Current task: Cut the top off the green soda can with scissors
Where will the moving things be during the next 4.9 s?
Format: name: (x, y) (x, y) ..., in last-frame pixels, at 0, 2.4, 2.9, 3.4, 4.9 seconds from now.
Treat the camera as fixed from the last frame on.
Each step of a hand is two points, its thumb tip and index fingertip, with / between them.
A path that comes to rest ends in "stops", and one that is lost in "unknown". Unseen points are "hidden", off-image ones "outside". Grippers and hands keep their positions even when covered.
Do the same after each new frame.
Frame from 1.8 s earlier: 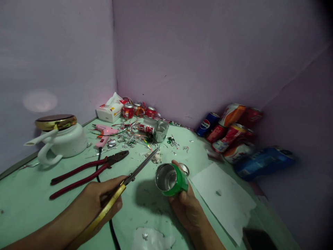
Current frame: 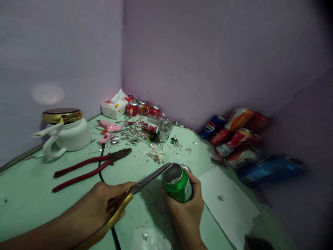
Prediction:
large gold-handled scissors: (131, 192) (130, 193) (127, 181) (127, 185) (130, 188)
left hand: (125, 213)/(138, 205) (127, 207)/(131, 206) (124, 189)/(134, 173) (120, 195)/(135, 181) (135, 212)/(147, 192)
right hand: (165, 185)/(181, 172) (161, 194)/(176, 175) (163, 190)/(174, 170) stops

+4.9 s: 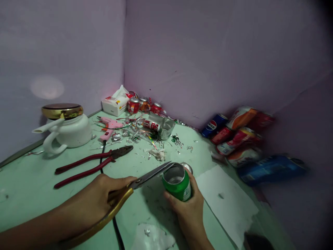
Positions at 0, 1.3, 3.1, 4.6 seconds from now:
green soda can: (177, 182) (175, 180) (168, 181) (168, 183)
large gold-handled scissors: (132, 185) (123, 161) (139, 194) (137, 197)
left hand: (138, 210)/(150, 189) (117, 176)/(124, 162) (119, 201)/(143, 179) (123, 203)/(141, 189)
right hand: (164, 188)/(177, 168) (168, 190)/(176, 170) (158, 190)/(171, 166) (160, 193)/(170, 170)

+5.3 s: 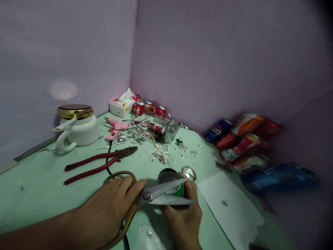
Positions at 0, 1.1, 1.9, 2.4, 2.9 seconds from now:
green soda can: (171, 186) (171, 186) (184, 184) (188, 185) (187, 184)
large gold-handled scissors: (142, 198) (143, 202) (138, 188) (135, 180) (137, 183)
left hand: (130, 197)/(146, 185) (131, 200)/(145, 195) unknown
right hand: (165, 194)/(176, 175) (164, 194)/(176, 175) (174, 188)/(190, 173) (175, 185)/(195, 175) (174, 185)/(194, 173)

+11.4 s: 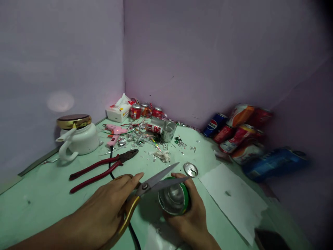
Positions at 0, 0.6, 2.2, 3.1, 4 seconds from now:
green soda can: (174, 196) (172, 204) (175, 188) (175, 197) (175, 186)
large gold-handled scissors: hidden (141, 196) (140, 188) (138, 193) hidden
right hand: (168, 204)/(173, 178) (167, 212)/(173, 182) (168, 197)/(176, 173) (167, 202)/(177, 180) (163, 194)/(175, 173)

